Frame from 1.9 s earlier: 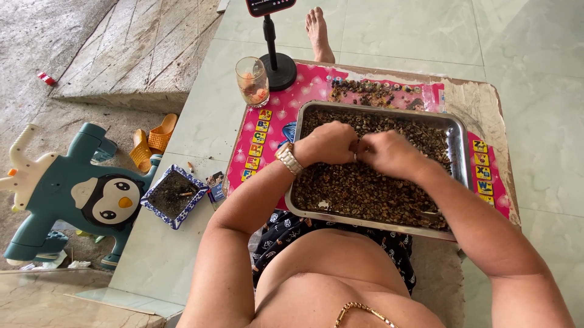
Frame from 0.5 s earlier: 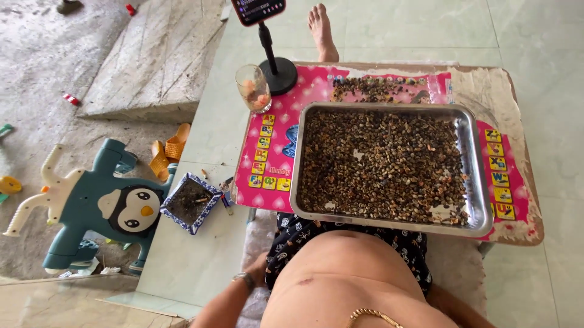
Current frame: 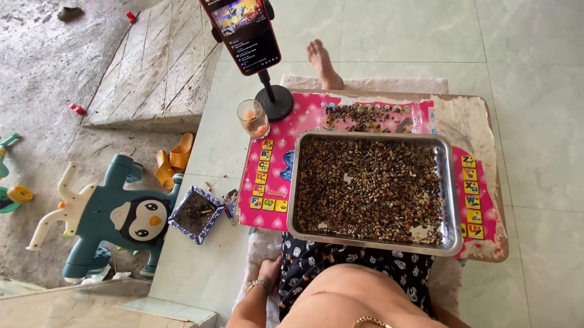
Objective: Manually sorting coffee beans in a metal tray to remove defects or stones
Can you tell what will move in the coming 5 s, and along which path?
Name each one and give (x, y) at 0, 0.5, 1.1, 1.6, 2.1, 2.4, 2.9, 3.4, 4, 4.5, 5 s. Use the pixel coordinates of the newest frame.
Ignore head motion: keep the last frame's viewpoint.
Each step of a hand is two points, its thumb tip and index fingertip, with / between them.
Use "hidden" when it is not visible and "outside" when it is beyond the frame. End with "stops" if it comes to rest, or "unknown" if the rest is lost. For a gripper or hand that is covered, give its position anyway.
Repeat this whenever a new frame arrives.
left hand: (283, 256)/(282, 272) (251, 251)/(244, 264) (342, 180)/(340, 183) (363, 159)/(364, 159) (354, 170)/(356, 170) (353, 172)/(354, 164) (358, 162)/(362, 164) (356, 176)/(355, 170) (364, 156)/(358, 161) (358, 168)/(348, 170) (357, 174)/(351, 175)

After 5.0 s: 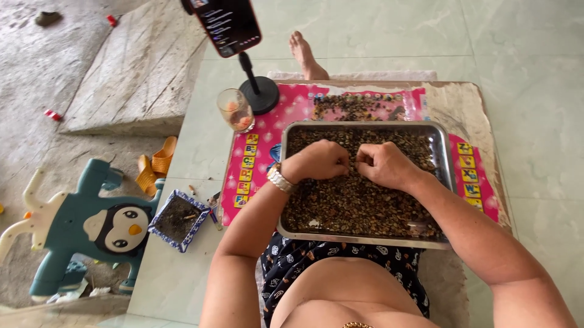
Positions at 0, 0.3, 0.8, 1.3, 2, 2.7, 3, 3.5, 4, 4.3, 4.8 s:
left hand: (346, 169)/(341, 170) (340, 156)/(341, 162) (342, 174)/(340, 172) (346, 170)/(350, 170) (352, 164)/(351, 165) (345, 163)/(342, 169) (342, 150)/(347, 155) (347, 169)/(341, 172) (343, 153)/(346, 160) (345, 178)/(346, 174) (342, 145)/(343, 153)
right hand: (354, 162)/(360, 168) (369, 161)/(359, 164) (361, 172)/(361, 172) (369, 160)/(362, 162) (360, 154)/(367, 163) (357, 176)/(358, 172) (362, 159)/(365, 166) (357, 171)/(357, 165) (368, 156)/(364, 160) (368, 156)/(364, 156) (357, 177)/(358, 176)

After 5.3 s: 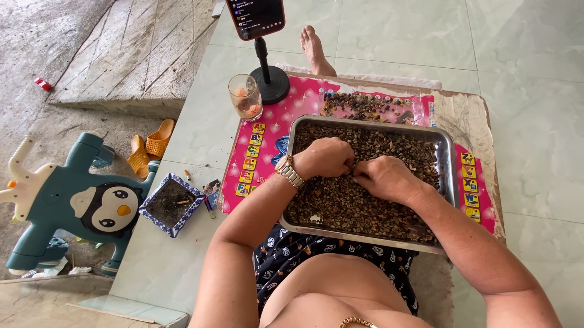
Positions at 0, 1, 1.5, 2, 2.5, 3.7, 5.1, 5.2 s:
left hand: (346, 168)/(346, 168) (351, 164)/(350, 162) (531, 309)/outside outside (345, 164)/(339, 166) (346, 173)/(339, 173) (358, 148)/(344, 153) (355, 162)/(345, 163)
right hand: (360, 180)/(361, 177) (361, 179)/(362, 170) (357, 177)/(361, 171) (358, 178)/(362, 172) (368, 156)/(371, 160) (382, 148)/(376, 149) (359, 176)/(360, 170) (361, 177)/(360, 173)

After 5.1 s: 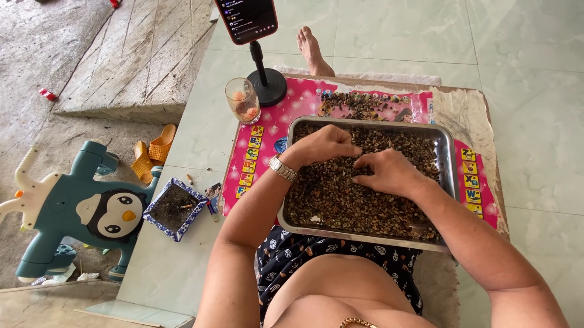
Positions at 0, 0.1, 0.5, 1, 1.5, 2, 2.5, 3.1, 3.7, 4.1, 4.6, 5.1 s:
left hand: (356, 150)/(342, 156) (353, 163)/(344, 164) (346, 173)/(334, 177) (351, 156)/(349, 160) (347, 165)/(346, 163) (346, 176)/(343, 174) (349, 166)/(347, 167) (346, 183)/(342, 176) (351, 157)/(347, 157) (341, 161)/(339, 161) (348, 155)/(344, 156) (354, 153)/(351, 152)
right hand: (359, 177)/(359, 171) (361, 178)/(359, 174) (366, 162)/(365, 166) (357, 164)/(362, 166) (357, 185)/(358, 182) (361, 164)/(363, 163) (365, 179)/(367, 175) (365, 178)/(365, 176) (356, 195)/(354, 188) (360, 177)/(362, 174) (362, 177)/(361, 169) (361, 172)/(362, 169)

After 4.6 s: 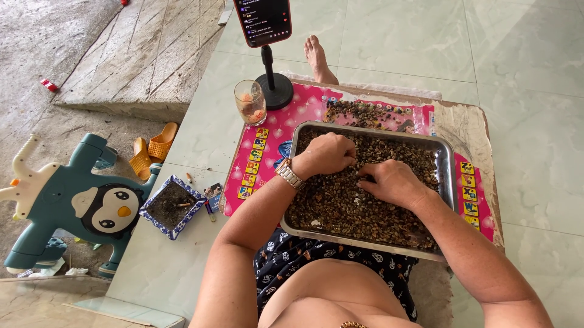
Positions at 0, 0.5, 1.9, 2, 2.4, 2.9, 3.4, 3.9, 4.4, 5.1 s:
handful of dark coffee beans: hidden hidden hidden hidden (382, 170) (382, 169) (382, 169) (381, 168) (384, 138) (387, 99)
left hand: (352, 162)/(347, 162) (358, 159)/(355, 158) (348, 174)/(341, 176) (349, 177)/(346, 178) (354, 179)/(351, 178) (355, 167)/(351, 168) (348, 173)/(343, 173) (357, 145)/(349, 157) (355, 165)/(350, 168) (387, 69)/(384, 93)
right hand: (364, 184)/(363, 175) (364, 178)/(365, 175) (362, 183)/(362, 181) (362, 183)/(362, 180) (376, 167)/(374, 170) (361, 182)/(363, 183) (362, 190)/(363, 188) (375, 162)/(376, 166) (368, 165)/(369, 178) (394, 78)/(379, 97)

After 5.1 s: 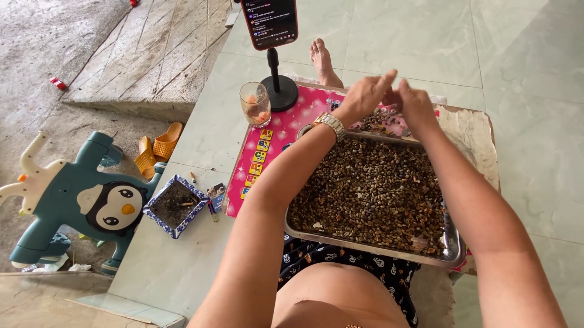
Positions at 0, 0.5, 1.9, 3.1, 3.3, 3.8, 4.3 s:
left hand: (394, 69)/(390, 94) (353, 200)/(347, 190) (360, 148)/(357, 152) (435, 207)/(415, 209) (404, 154)/(434, 173) (389, 168)/(396, 158) (354, 160)/(362, 174)
right hand: (401, 79)/(385, 98) (370, 197)/(372, 182) (366, 163)/(370, 159) (447, 164)/(414, 162) (395, 246)/(348, 199) (347, 220)/(330, 193) (389, 182)/(393, 195)

